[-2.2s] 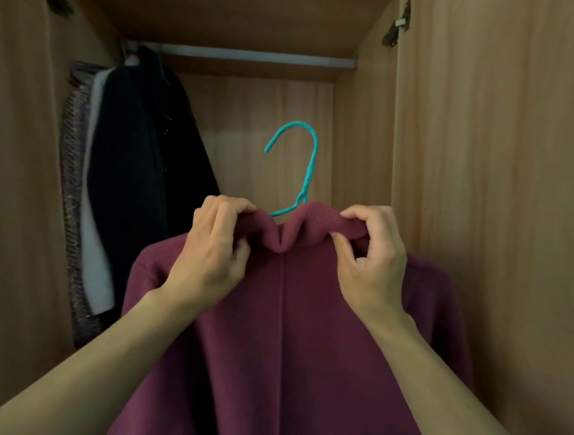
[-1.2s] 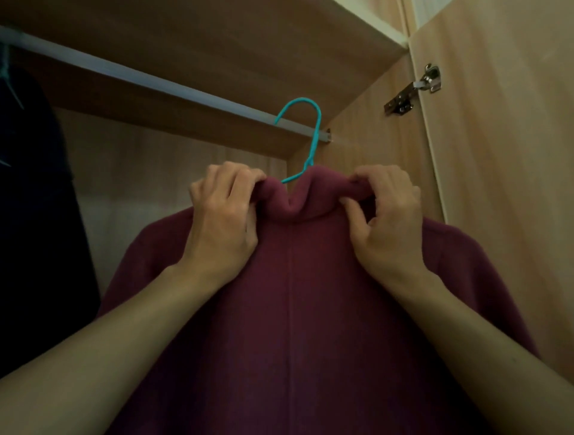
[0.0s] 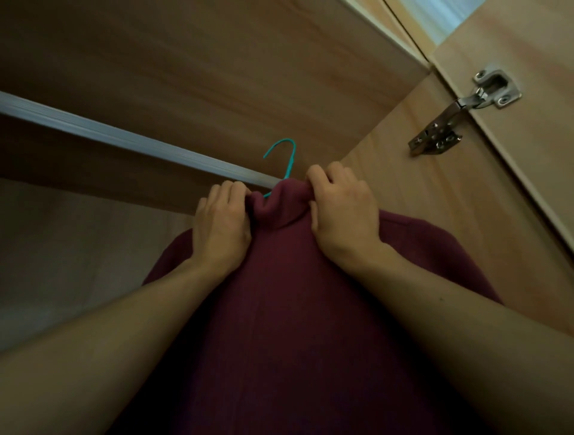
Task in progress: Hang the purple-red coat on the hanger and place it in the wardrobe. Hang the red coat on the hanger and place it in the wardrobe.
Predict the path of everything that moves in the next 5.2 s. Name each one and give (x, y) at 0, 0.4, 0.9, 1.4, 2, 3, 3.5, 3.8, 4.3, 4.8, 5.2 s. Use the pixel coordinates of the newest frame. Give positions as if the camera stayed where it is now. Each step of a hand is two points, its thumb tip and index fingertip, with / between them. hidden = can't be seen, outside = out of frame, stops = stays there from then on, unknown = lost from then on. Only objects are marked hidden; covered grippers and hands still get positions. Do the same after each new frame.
purple-red coat: (296, 327) (316, 336) (368, 365) (364, 418) outside outside outside outside outside outside hidden
teal hanger: (288, 174) (299, 209) (324, 210) (325, 208) (325, 208) (325, 208) (325, 208) (325, 208) hidden hidden hidden
left hand: (242, 211)/(244, 202) (267, 251)/(270, 243) (323, 256)/(294, 245) (345, 392)/(313, 364) outside unknown
right hand: (320, 208)/(317, 187) (318, 229)/(314, 222) (323, 273)/(328, 222) (357, 432)/(349, 352) outside unknown

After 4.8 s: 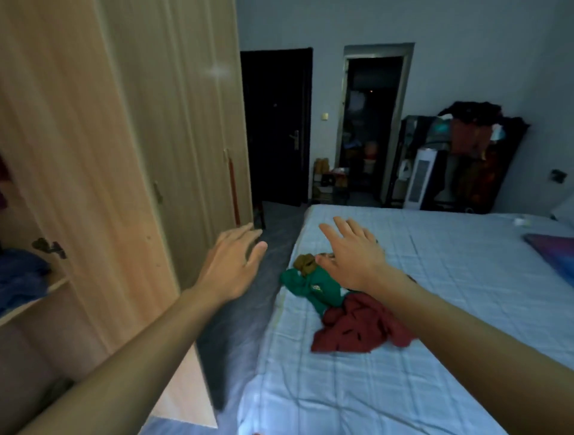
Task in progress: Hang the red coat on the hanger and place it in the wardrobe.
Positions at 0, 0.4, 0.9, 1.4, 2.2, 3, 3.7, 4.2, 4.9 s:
red coat with black dashes: (361, 325) (361, 325) (361, 325) (361, 325) (361, 325) (361, 331) (408, 356) (410, 340) (401, 295)
orange hanger: hidden hidden hidden (424, 307) (424, 307) (424, 307) (523, 378) (505, 340) (448, 242)
left hand: (264, 242)/(258, 235) (347, 264)/(337, 254) (362, 250)/(359, 251) (395, 264)/(387, 258) (412, 315)/(396, 300) (399, 339)/(397, 324) (491, 403)/(494, 401) (471, 346)/(469, 348) (422, 246)/(420, 248)
right hand: (316, 253)/(323, 219) (411, 278)/(415, 251) (421, 270)/(430, 256) (443, 271)/(449, 258) (419, 315)/(416, 298) (405, 326)/(402, 322) (504, 406)/(512, 410) (482, 346)/(475, 340) (476, 283)/(471, 277)

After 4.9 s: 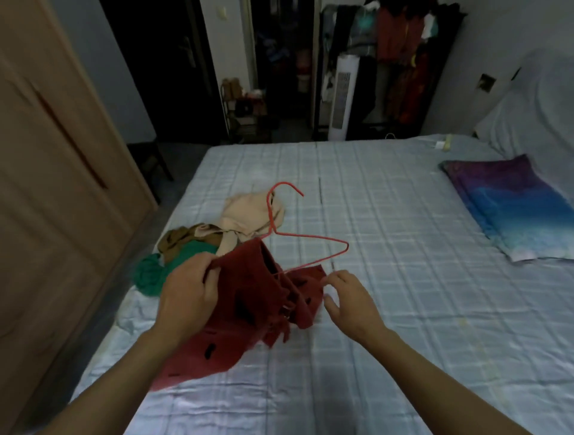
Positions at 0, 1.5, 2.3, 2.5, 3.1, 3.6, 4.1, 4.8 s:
red coat with black dashes: (242, 309) (185, 226) (207, 223) (208, 215) (225, 224) (229, 311) outside (281, 313)
orange hanger: (280, 240) (164, 167) (218, 132) (221, 113) (253, 119) (281, 174) (318, 236) (301, 247)
left hand: (216, 267)/(219, 267) (29, 162)/(56, 162) (107, 153)/(121, 142) (118, 148)/(131, 138) (152, 143)/(165, 135) (175, 203)/(183, 192) (193, 294)/(205, 273) (255, 258)/(261, 255)
right hand: (326, 296)/(320, 287) (317, 97)/(314, 99) (308, 70)/(297, 73) (305, 78)/(297, 78) (321, 121)/(315, 118) (336, 203)/(335, 191) (412, 300)/(409, 290) (327, 259)/(325, 257)

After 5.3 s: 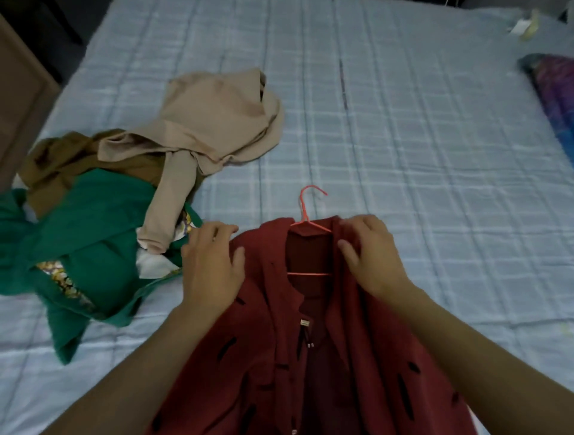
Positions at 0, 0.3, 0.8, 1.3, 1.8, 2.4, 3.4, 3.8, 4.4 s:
red coat with black dashes: (309, 345) (299, 341) (298, 341) (287, 338) (304, 334) (309, 326) (306, 315) (301, 319) (324, 326)
orange hanger: (306, 224) (304, 223) (304, 225) (296, 235) (305, 234) (309, 231) (296, 226) (296, 226) (324, 204)
left hand: (238, 250)/(234, 234) (252, 313)/(233, 277) (219, 305)/(221, 300) (208, 238)/(214, 234) (258, 250)/(259, 249) (312, 257)/(316, 242) (248, 246)/(253, 238) (244, 268)/(245, 256) (264, 239)/(260, 239)
right hand: (344, 243)/(342, 224) (294, 282)/(287, 255) (299, 281)/(281, 267) (283, 287)/(276, 287) (286, 285)/(279, 283) (358, 285)/(364, 237) (359, 257)/(348, 240) (342, 254)/(343, 252) (381, 236)/(373, 239)

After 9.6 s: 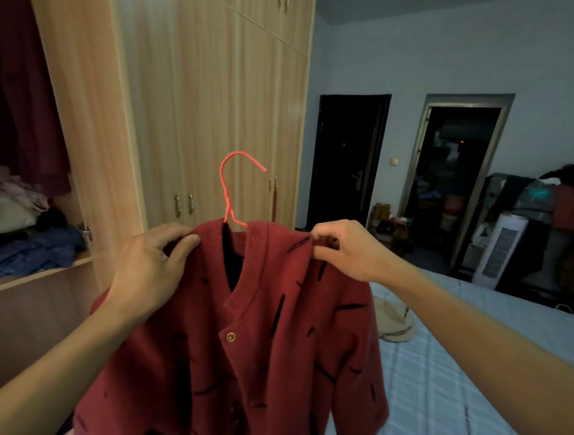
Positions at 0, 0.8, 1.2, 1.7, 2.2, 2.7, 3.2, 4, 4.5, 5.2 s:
red coat with black dashes: (251, 336) (166, 332) (104, 326) (83, 273) (9, 274) outside outside outside outside outside
orange hanger: (231, 213) (164, 215) (104, 203) (67, 179) outside outside outside outside outside outside
left hand: (194, 236)/(198, 239) (119, 241)/(126, 245) (49, 237)/(54, 231) (22, 208)/(26, 201) outside outside outside outside outside outside
right hand: (308, 251)/(309, 254) (206, 246)/(208, 233) (151, 231)/(151, 220) (108, 200)/(107, 189) outside outside outside outside outside outside

